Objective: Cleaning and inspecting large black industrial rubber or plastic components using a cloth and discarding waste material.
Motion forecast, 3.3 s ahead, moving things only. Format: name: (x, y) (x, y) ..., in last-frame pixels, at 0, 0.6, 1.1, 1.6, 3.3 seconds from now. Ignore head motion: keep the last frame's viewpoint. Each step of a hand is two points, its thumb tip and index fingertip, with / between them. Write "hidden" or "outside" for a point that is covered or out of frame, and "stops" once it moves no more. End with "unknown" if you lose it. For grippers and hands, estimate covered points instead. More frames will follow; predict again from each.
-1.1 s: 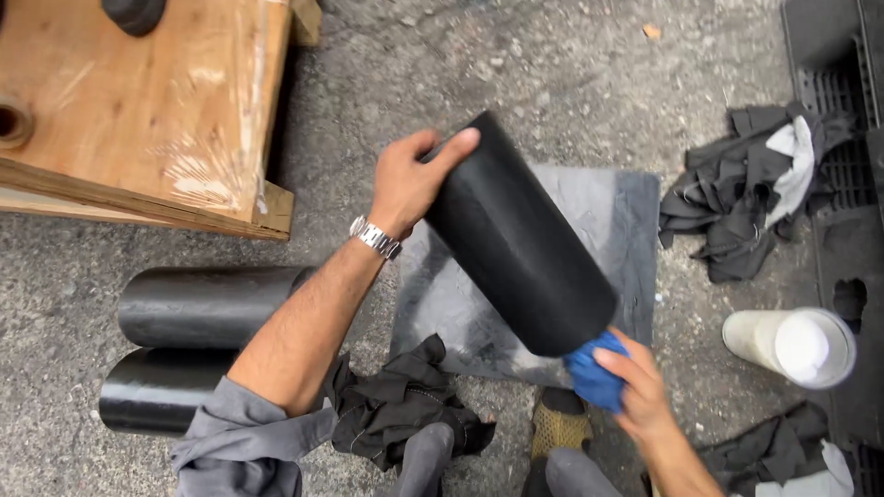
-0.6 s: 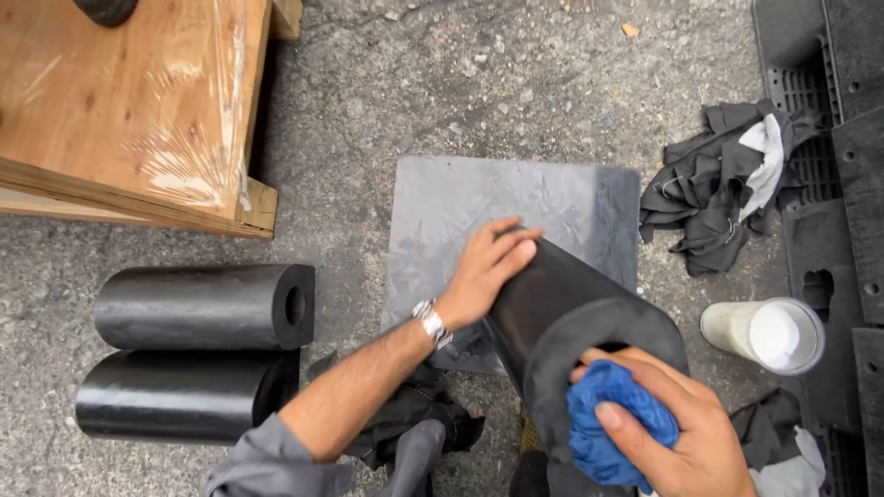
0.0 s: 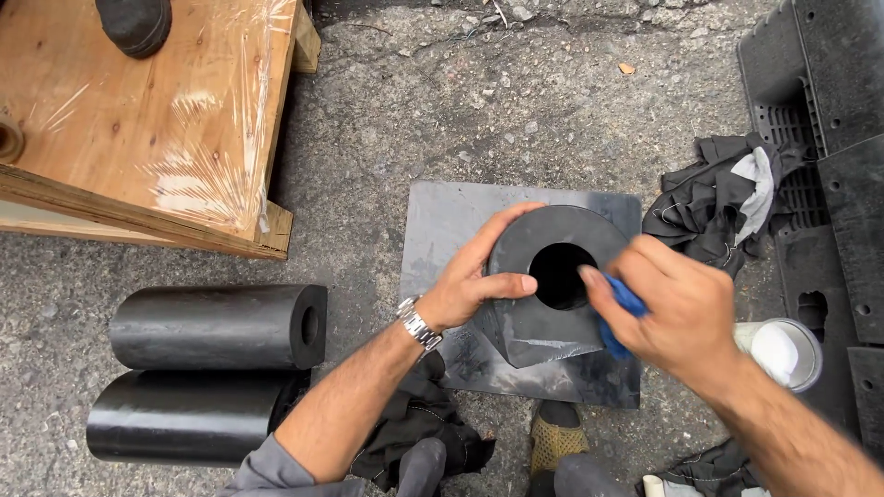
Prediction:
black hollow rubber cylinder: (552, 287) (556, 287) (567, 289) (580, 285) (622, 355)
blue cloth: (620, 312) (589, 270) (562, 342) (481, 280) hidden
left hand: (527, 287)/(534, 206) (520, 277)/(532, 212) (522, 379)/(497, 228) (540, 366)/(502, 249) (634, 434)/(611, 340)
right hand: (581, 276)/(615, 283) (569, 231)/(603, 244) (528, 357)/(570, 355) (458, 286)/(484, 281) unknown

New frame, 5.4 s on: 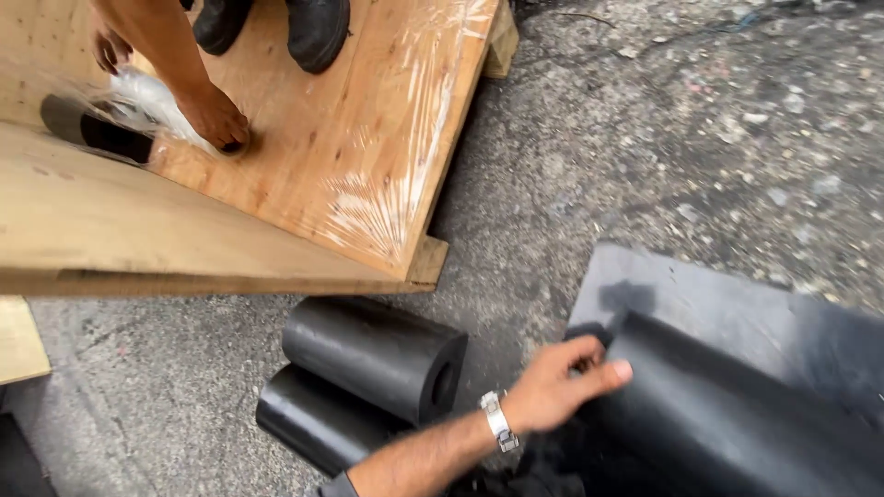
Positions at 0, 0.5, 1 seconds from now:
black hollow rubber cylinder: (718, 421) (654, 329) (562, 252)
left hand: (625, 374)/(594, 383) (609, 362)/(593, 366) (430, 188)/(431, 200)

